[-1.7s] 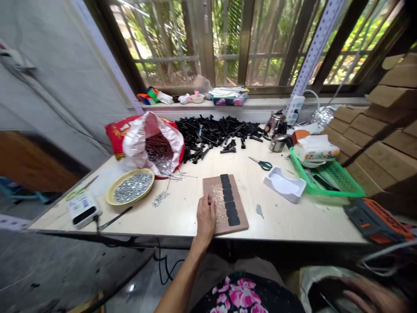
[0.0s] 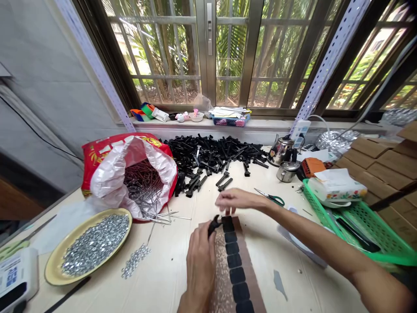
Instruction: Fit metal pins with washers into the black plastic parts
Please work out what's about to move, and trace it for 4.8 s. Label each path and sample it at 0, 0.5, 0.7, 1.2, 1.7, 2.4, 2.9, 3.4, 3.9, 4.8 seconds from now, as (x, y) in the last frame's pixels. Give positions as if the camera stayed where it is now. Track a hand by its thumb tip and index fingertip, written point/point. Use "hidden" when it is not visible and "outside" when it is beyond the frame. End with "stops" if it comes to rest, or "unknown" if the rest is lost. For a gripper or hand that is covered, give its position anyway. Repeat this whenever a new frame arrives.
bunch of black plastic parts: (214, 225) (184, 228) (194, 216) (194, 219) (167, 246) (155, 254) (157, 250) (157, 266) (129, 291) (112, 302)
left hand: (214, 232)/(213, 222) (197, 222)/(197, 218) (201, 211)/(201, 206) (199, 219)/(197, 210) (186, 242)/(184, 233) (173, 250)/(170, 242) (172, 246)/(169, 237) (175, 268)/(173, 251) (155, 284)/(153, 265) (143, 292)/(140, 278)

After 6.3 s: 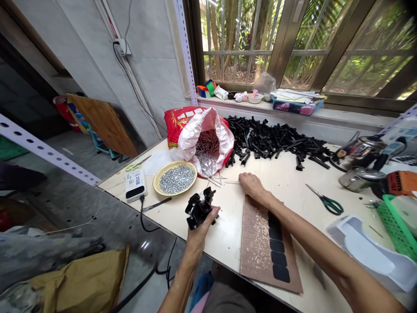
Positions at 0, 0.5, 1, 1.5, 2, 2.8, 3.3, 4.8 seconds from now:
bunch of black plastic parts: (200, 209) (209, 213) (202, 218) (203, 208) (209, 207) (216, 202) (226, 201) (214, 195)
thin metal pin: (233, 183) (224, 195) hidden hidden hidden hidden hidden hidden
left hand: (216, 211)/(214, 206) (222, 216)/(214, 205) (217, 217)/(212, 209) (217, 211)/(214, 206) (221, 213)/(217, 209) (226, 205)/(218, 195) (233, 206)/(228, 194) (224, 203)/(218, 200)
right hand: (242, 180)/(240, 182) (234, 189)/(231, 193) (222, 175)/(222, 180) (236, 173)/(226, 163) (219, 189)/(215, 183) (250, 176)/(255, 179) (240, 160)/(241, 150) (242, 170)/(238, 171)

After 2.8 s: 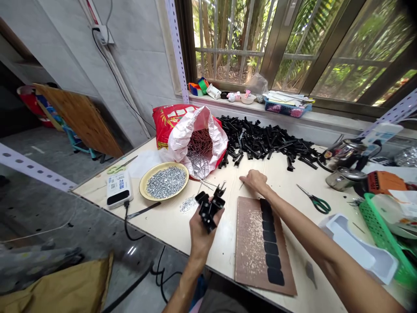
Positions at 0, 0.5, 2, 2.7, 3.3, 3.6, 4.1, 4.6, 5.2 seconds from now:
bunch of black plastic parts: (210, 207) (222, 205) (209, 201) (189, 203) (209, 204) (221, 210) (224, 199) (241, 191) (233, 190)
left hand: (221, 210)/(212, 199) (229, 211)/(223, 198) (218, 207)/(212, 204) (202, 209)/(194, 206) (221, 210)/(214, 208) (235, 214)/(227, 210) (237, 204)/(229, 200) (239, 194)/(231, 184) (231, 189)/(228, 187)
right hand: (244, 177)/(249, 180) (237, 163)/(237, 152) (239, 174)/(234, 175) (209, 182)/(212, 186) (228, 170)/(230, 151) (222, 193)/(219, 180) (242, 191)/(234, 192) (236, 188)/(231, 182) (233, 187)/(225, 186)

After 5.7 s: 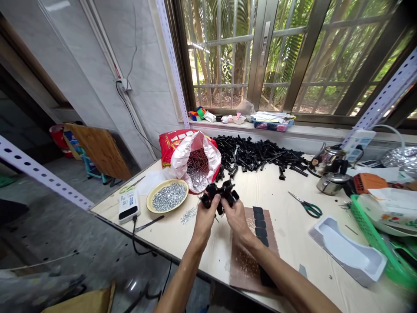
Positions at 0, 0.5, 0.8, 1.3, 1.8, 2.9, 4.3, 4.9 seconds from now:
bunch of black plastic parts: (219, 195) (197, 206) (200, 197) (219, 202) (222, 198) stops
black forked plastic part with metal pin: hidden (243, 195) (242, 192) (228, 198) (238, 191) (264, 225) (254, 222) (261, 226)
left hand: (219, 195)/(218, 189) (213, 197)/(209, 206) (215, 196)/(213, 199) (226, 201)/(223, 203) (229, 207)/(228, 202) (198, 213)/(199, 214) (219, 215)/(220, 216) (225, 219)/(225, 221)
right hand: (222, 194)/(219, 192) (236, 192)/(233, 191) (237, 194)/(232, 194) (220, 199)/(220, 202) (233, 185)/(230, 192) (242, 227)/(238, 225) (232, 219)/(230, 219) (235, 222)/(235, 225)

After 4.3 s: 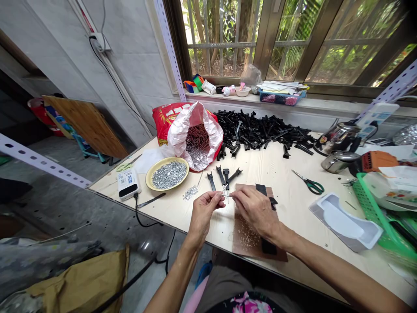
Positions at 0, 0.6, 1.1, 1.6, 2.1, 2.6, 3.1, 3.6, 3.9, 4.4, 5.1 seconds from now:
black forked plastic part with metal pin: (259, 200) (265, 204) (270, 202) (272, 206) (275, 204) (274, 204) (276, 204) (276, 204) (275, 204) (279, 203) (279, 205)
left hand: (222, 194)/(223, 194) (228, 197)/(228, 199) (231, 196)/(232, 198) (237, 198)/(236, 203) (238, 199)/(236, 204) (235, 198)/(235, 202) (236, 199)/(236, 206) (237, 200)/(237, 207) (238, 204)/(237, 210) (241, 199)/(238, 209) (241, 197)/(239, 208)
right hand: (236, 197)/(233, 197) (239, 200)/(238, 203) (242, 200)/(243, 202) (244, 203)/(246, 205) (247, 201)/(247, 204) (246, 203)/(245, 203) (246, 202)/(246, 203) (246, 202)/(248, 205) (247, 204)/(247, 206) (251, 202)/(250, 205) (251, 201)/(252, 205)

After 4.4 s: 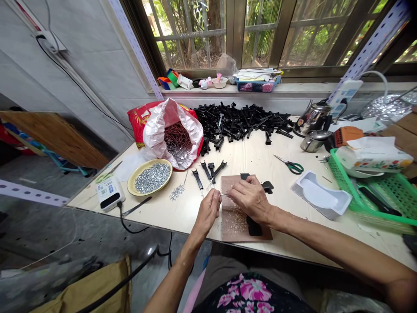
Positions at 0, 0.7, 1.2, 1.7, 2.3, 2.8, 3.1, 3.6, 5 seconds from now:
black forked plastic part with metal pin: (257, 190) (257, 192) (258, 192) (258, 196) (260, 196) (264, 200) (265, 198) (268, 199) (268, 204)
left hand: (221, 192)/(220, 202) (221, 190)/(221, 201) (221, 192)/(220, 204) (222, 192)/(219, 204) (225, 193)/(221, 205) (228, 192)/(227, 204) (230, 192)/(228, 203) (234, 193)/(231, 204) (232, 192)/(232, 202)
right hand: (231, 193)/(232, 196) (231, 193)/(233, 196) (230, 193)/(233, 199) (229, 196)/(232, 197) (232, 197)/(234, 198) (235, 196)/(241, 201) (237, 197)/(240, 200) (241, 198)/(242, 199) (241, 197)/(241, 198)

